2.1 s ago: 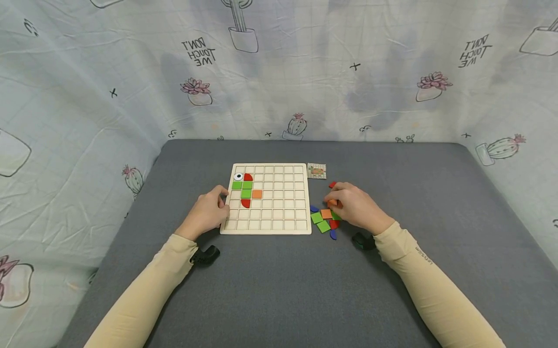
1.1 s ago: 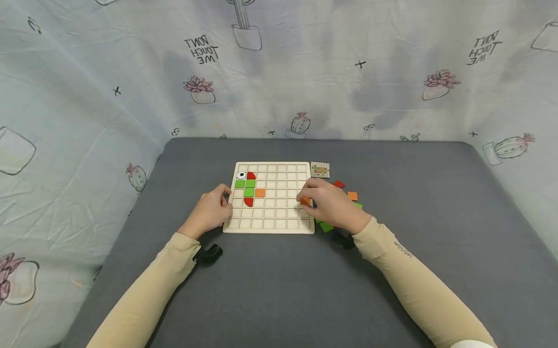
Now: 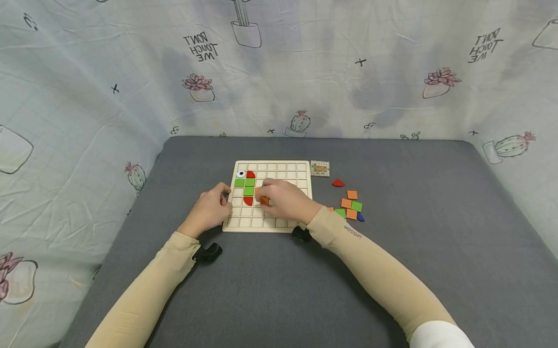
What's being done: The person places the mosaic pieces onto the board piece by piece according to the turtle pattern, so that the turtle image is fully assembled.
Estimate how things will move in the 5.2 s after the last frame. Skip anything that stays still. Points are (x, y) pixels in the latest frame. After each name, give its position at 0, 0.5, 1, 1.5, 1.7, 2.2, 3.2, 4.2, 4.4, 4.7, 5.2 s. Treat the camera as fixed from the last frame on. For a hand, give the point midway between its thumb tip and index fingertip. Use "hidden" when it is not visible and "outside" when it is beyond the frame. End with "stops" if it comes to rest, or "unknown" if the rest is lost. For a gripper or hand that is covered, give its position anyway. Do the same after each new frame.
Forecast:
right hand: (258, 205) (253, 203) (253, 204) (253, 205) (255, 205) (260, 205) (302, 202) (321, 212) stops

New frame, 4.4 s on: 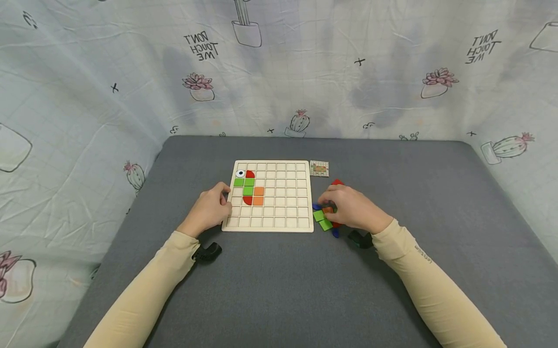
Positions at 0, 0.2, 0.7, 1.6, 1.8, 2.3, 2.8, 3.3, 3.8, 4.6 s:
orange square tile: (328, 210) (328, 209) (328, 209) (328, 206) (326, 206) (315, 203) (296, 198) (277, 191) (270, 187) (269, 190)
right hand: (321, 212) (321, 212) (322, 213) (321, 212) (320, 211) (309, 209) (290, 203) (270, 194) (264, 192) (264, 193)

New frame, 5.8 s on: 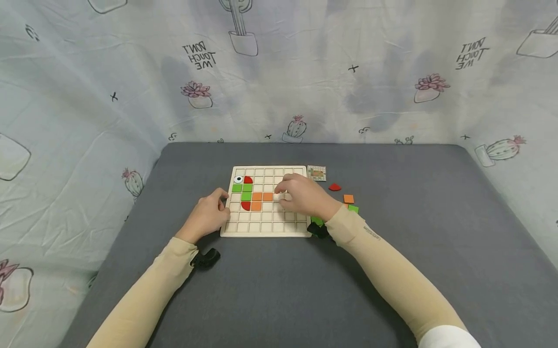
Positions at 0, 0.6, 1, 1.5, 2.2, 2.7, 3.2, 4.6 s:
green square tile: (316, 222) (316, 222) (316, 222) (316, 222) (316, 220) (317, 220) (317, 219) (280, 207)
right hand: (276, 199) (296, 203) (310, 208) (311, 217) (310, 224) (311, 225) (313, 225) (272, 213)

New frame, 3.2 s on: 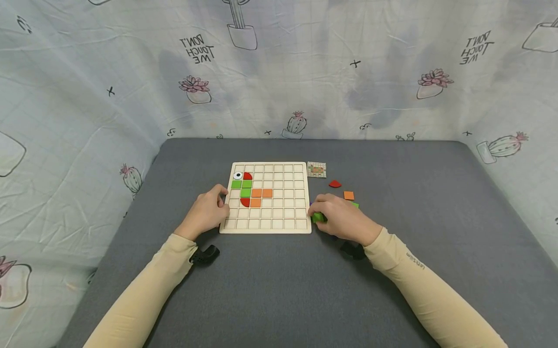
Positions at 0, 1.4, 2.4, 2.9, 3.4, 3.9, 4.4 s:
green square tile: (317, 217) (279, 204) (265, 201) stops
right hand: (313, 222) (272, 210) (257, 205) (257, 205) (260, 205) (266, 203) (280, 206)

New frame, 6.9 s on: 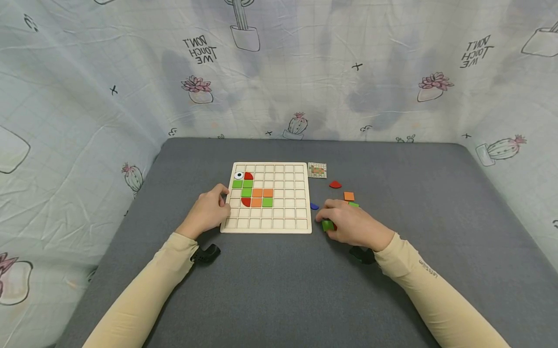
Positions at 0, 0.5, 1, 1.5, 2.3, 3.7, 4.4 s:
green square tile: (328, 225) (327, 220) (324, 217) (316, 214) (294, 200) (278, 191) (280, 192)
right hand: (322, 228) (322, 225) (318, 222) (311, 220) (289, 204) (271, 195) (274, 196)

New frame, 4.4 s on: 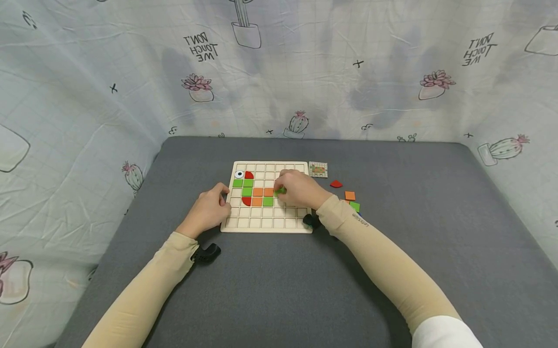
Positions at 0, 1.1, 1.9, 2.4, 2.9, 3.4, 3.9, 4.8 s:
orange square tile: hidden hidden hidden (344, 204) (344, 203) (344, 203) (344, 201) (320, 196)
right hand: (274, 195) (303, 195) (333, 200) (341, 210) (338, 207) (337, 207) (337, 207) (314, 202)

